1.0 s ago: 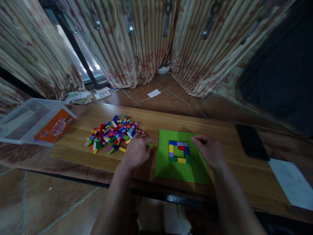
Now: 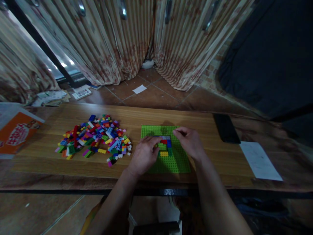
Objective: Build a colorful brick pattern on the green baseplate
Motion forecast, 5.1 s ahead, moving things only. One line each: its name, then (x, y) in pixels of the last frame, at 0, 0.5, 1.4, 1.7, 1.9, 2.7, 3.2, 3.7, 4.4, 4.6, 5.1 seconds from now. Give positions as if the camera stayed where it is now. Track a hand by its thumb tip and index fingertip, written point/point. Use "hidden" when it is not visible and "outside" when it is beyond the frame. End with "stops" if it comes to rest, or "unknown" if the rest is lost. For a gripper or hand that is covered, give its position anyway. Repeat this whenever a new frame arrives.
left hand: (158, 148)/(164, 141) (161, 148)/(169, 141) (162, 145)/(166, 139) (160, 144)/(164, 137) (159, 144)/(162, 136) (159, 142)/(162, 136) (121, 130)/(120, 125) (94, 140)/(98, 137) (111, 132)/(110, 130) (109, 131)/(108, 128) (152, 141)/(154, 135)
right hand: (174, 131)/(172, 134) (172, 132)/(170, 134) (169, 144)/(167, 145) (168, 144)/(167, 145) (168, 145)/(167, 146) (167, 142)/(168, 145) (174, 132)/(174, 136) (170, 133)/(171, 136) (165, 132)/(166, 135) stops

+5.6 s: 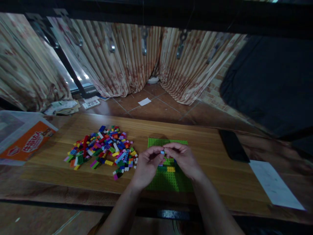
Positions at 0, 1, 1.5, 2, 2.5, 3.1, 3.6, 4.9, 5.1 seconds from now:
light blue brick: (162, 153) (109, 140) (145, 150) (164, 156) (166, 156) (163, 151) (164, 152) (165, 155) (166, 156)
left hand: (166, 154)/(166, 151) (114, 142)/(112, 136) (144, 154)/(149, 147) (163, 160)/(166, 154) (165, 159)/(167, 154) (165, 154)/(162, 151) (163, 156)/(165, 152) (159, 154)/(159, 148) (160, 154)/(159, 148)
right hand: (164, 149)/(162, 149) (138, 160)/(135, 159) (159, 143)/(158, 141) (176, 140)/(175, 138) (178, 140)/(175, 139) (166, 152)/(163, 150) (165, 157)/(162, 154) (169, 153)/(166, 149) (172, 151)/(170, 147)

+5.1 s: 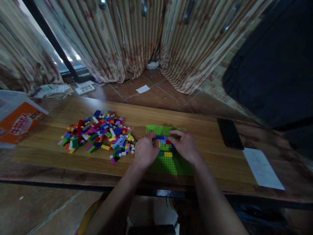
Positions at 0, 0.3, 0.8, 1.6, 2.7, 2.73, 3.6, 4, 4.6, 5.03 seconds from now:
left hand: (157, 140)/(156, 134) (158, 139)/(155, 134) (159, 139)/(157, 136) (154, 135)/(155, 133) (101, 138)/(106, 133) (101, 138)/(106, 133) (90, 136)/(93, 131) (92, 134)/(96, 127) (96, 129)/(99, 127) (96, 129)/(99, 126)
right hand: (169, 137)/(168, 134) (168, 140)/(167, 135) (167, 140)/(166, 135) (172, 135)/(170, 132) (174, 132)/(173, 132) (174, 132)/(173, 132) (170, 132)/(170, 132) stops

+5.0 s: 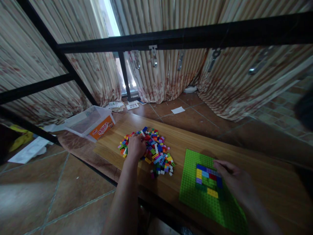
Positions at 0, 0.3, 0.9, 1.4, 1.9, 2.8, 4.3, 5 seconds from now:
red brick: hidden (154, 138) (205, 167) (209, 171) (205, 175) (205, 177) stops
left hand: (144, 141)/(145, 139) (154, 140)/(155, 140) (206, 170)/(205, 170) (210, 173)/(210, 174) (199, 169)/(201, 170) (200, 172)/(197, 167) (201, 172)/(198, 168) (204, 178)/(198, 169)
right hand: (215, 163)/(213, 163) (215, 162)/(213, 162) (206, 174)/(202, 165) (210, 175)/(205, 172) (207, 180)/(206, 176) (209, 179)/(210, 177) (213, 173)/(212, 172) (215, 171)/(211, 171)

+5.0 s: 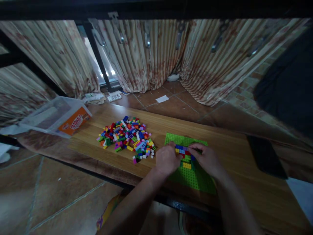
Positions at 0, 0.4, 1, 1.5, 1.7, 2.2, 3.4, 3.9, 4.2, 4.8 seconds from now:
small lime green brick: hidden hidden hidden (130, 146) (148, 146) (170, 147) hidden (159, 138) (158, 138) (162, 140)
small magenta brick: hidden hidden hidden (130, 143) (149, 142) (173, 146) (154, 142) (155, 136) (161, 137) (165, 141)
left hand: (180, 155)/(176, 149) (167, 145)/(168, 143) (117, 151)/(114, 149) (132, 150)/(132, 146) (150, 152)/(151, 145) (169, 149)/(173, 145) (150, 140)/(154, 143) (154, 139)/(156, 134) (162, 143)/(161, 137) (165, 144)/(166, 138)
right hand: (189, 148)/(187, 150) (189, 147)/(188, 149) (187, 147)/(188, 149) (187, 144)/(186, 145) (177, 148)/(175, 143) (171, 152)/(170, 145) (153, 146)/(154, 141) (166, 137)/(160, 134) (167, 136)/(161, 134) (168, 134)/(165, 140)

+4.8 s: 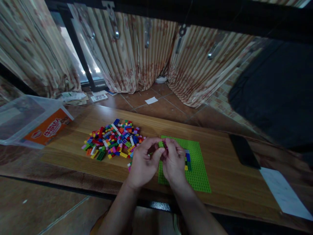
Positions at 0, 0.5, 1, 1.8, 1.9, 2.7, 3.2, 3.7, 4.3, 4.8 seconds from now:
small lime green brick: (161, 144) (118, 133) (119, 137) (162, 146) (164, 147) (177, 161) stops
left hand: (165, 149)/(165, 143) (118, 131)/(118, 131) (116, 131)/(124, 134) (165, 144)/(166, 143) (166, 146)/(167, 146) (170, 158)/(172, 153) (172, 158)/(171, 152) (177, 159)/(169, 150) (176, 159)/(171, 152) (176, 159)/(170, 149)
right hand: (167, 138)/(164, 145) (150, 146)/(149, 149) (149, 146)/(146, 147) (187, 145)/(187, 141) (191, 148)/(191, 143) (181, 163)/(179, 164) (185, 159)/(182, 162) (184, 159)/(186, 160) stops

